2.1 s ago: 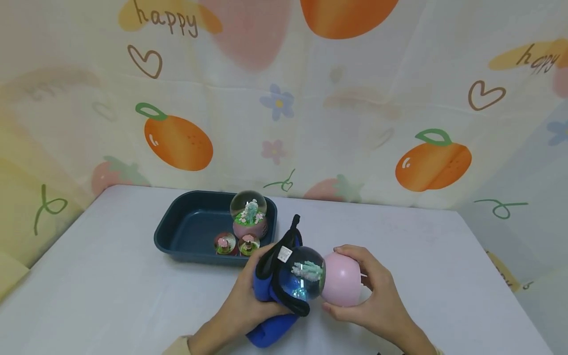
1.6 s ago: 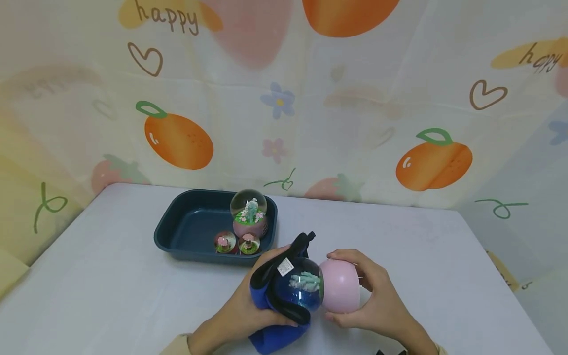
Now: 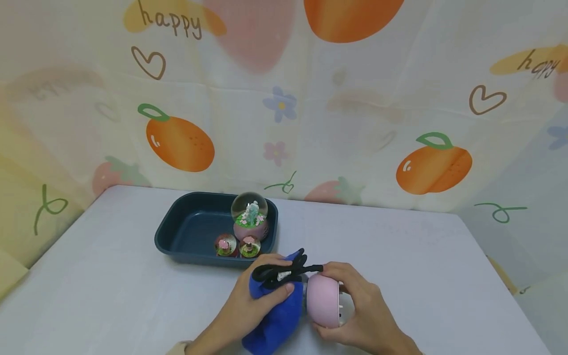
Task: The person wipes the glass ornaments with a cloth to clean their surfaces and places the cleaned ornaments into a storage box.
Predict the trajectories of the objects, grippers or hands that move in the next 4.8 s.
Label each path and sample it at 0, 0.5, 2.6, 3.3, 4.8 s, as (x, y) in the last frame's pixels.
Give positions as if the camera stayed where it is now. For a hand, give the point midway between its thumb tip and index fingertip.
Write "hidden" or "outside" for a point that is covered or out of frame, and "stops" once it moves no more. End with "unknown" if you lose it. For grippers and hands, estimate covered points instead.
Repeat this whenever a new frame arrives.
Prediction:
glass snow globe with pink base: (311, 299) (310, 305) (321, 286) (318, 287) (324, 294)
right hand: (310, 298) (308, 306) (322, 285) (321, 287) (313, 286)

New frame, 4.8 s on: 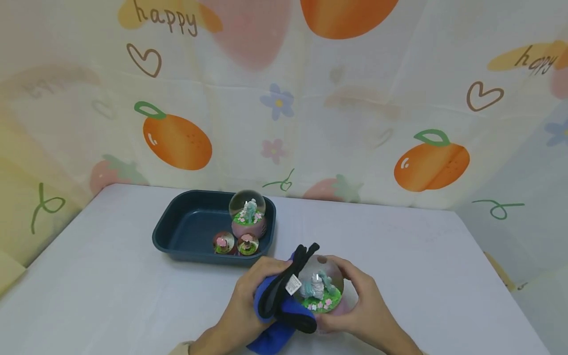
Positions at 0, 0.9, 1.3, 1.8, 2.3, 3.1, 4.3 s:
glass snow globe with pink base: (321, 291) (323, 291) (326, 289) (332, 283) (320, 297) (320, 308) (313, 324)
blue cloth with black trim: (279, 302) (273, 288) (274, 289) (272, 284) (279, 307) (268, 301) (265, 303)
left hand: (288, 281) (277, 268) (277, 270) (276, 265) (297, 288) (284, 281) (283, 280)
right hand: (311, 283) (313, 287) (319, 284) (324, 279) (313, 295) (316, 298) (314, 313)

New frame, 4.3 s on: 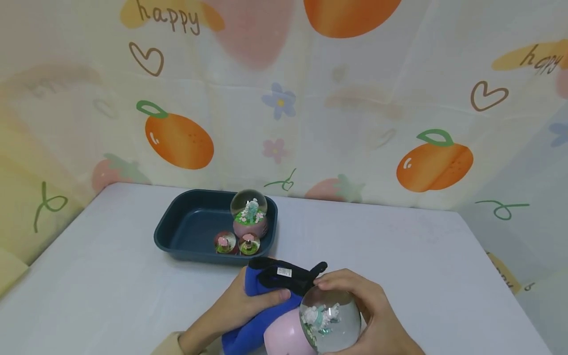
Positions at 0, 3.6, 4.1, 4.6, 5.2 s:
glass snow globe with pink base: (314, 324) (325, 277) (322, 280) (327, 273) (321, 295)
blue cloth with black trim: (266, 303) (271, 291) (270, 287) (270, 283) (267, 295)
left hand: (284, 280) (275, 264) unknown
right hand: (315, 314) (324, 277) (326, 283) (327, 276) (322, 296)

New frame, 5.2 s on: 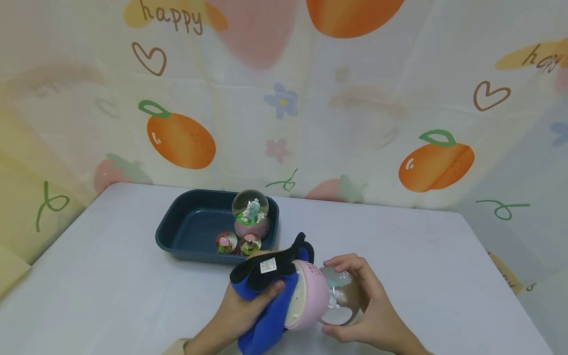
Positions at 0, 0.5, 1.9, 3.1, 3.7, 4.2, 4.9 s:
glass snow globe with pink base: (323, 295) (323, 291) (323, 289) (320, 298) (323, 294) (331, 279) (329, 269)
blue cloth with black trim: (269, 295) (263, 284) hidden (267, 290) (261, 276) (268, 286) (272, 302)
right hand: (324, 295) (324, 293) (325, 289) (319, 297) (327, 292) (333, 277) (332, 265)

